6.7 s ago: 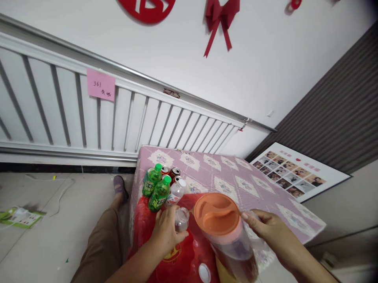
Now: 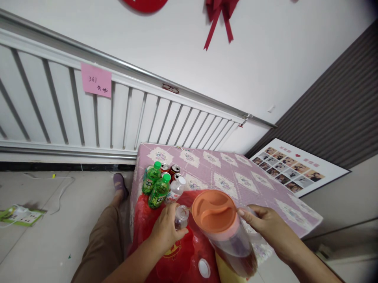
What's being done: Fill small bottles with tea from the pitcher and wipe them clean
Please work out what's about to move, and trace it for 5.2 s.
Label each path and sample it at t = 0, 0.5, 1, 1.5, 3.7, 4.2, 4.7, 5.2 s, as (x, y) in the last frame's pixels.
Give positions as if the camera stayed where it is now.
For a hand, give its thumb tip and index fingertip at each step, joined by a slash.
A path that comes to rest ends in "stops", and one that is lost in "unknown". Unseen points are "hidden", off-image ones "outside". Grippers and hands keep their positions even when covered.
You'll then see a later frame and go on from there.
clear tea pitcher with orange lid: hidden hidden (218, 232) (225, 219) (205, 198) stops
white bottle cap: (204, 268) (204, 268) (204, 268) (204, 268) hidden (208, 234) (186, 210) (185, 211)

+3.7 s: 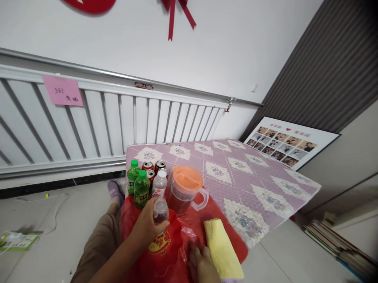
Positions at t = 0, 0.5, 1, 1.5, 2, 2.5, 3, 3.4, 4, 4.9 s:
white bottle cap: hidden (185, 221) (161, 201) stops
right hand: (192, 259)/(188, 243) (182, 222)/(185, 210) (159, 203)/(163, 199) (159, 206)/(158, 197) (159, 206)/(158, 197) (159, 207)/(158, 196) (159, 207)/(158, 196) (159, 207)/(159, 196) (158, 207)/(154, 193) (158, 209)/(162, 200)

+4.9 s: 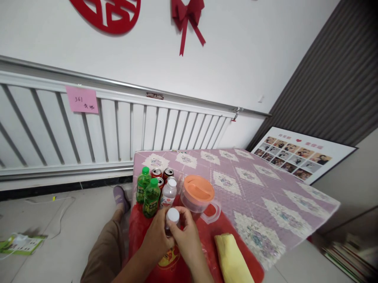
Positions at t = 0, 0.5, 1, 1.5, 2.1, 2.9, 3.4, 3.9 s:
small clear plastic bottle: (170, 226) (170, 226) (170, 226) (171, 227) (170, 229) (170, 233) (169, 235) (168, 239)
white bottle cap: (173, 215) (173, 214) (172, 215) (172, 215) (171, 216) (168, 217) (168, 219) (168, 222)
rolled yellow towel: (233, 259) (233, 259) (233, 259) (233, 259) (229, 262) (236, 279) (224, 273) (209, 266)
left hand: (172, 232)/(174, 211) (174, 231)/(174, 211) (172, 231)/(172, 211) (173, 226)/(174, 212) (174, 233)/(170, 211) (173, 233)/(169, 211) (172, 237)/(171, 213) (167, 248)/(167, 211)
right hand: (170, 221)/(173, 211) (176, 221)/(176, 215) (172, 220)/(172, 211) (170, 219)/(172, 208) (228, 243)/(230, 234) (240, 268)/(242, 256) unknown

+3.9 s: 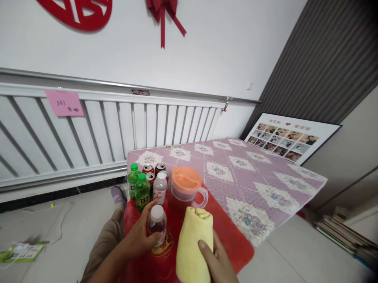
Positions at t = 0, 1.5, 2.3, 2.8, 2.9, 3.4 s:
rolled yellow towel: (194, 246) (164, 245) (160, 248) (157, 255) (165, 251) (154, 251)
left hand: (156, 235)/(156, 202) (159, 238)/(156, 205) (160, 237)/(156, 209) (160, 233)/(151, 208) (162, 238)/(151, 205) (158, 229)/(156, 211)
right hand: (198, 232)/(199, 219) (173, 252)/(173, 233) (170, 254)/(169, 234) (170, 255)/(165, 244) (174, 256)/(172, 237) (161, 257)/(159, 242)

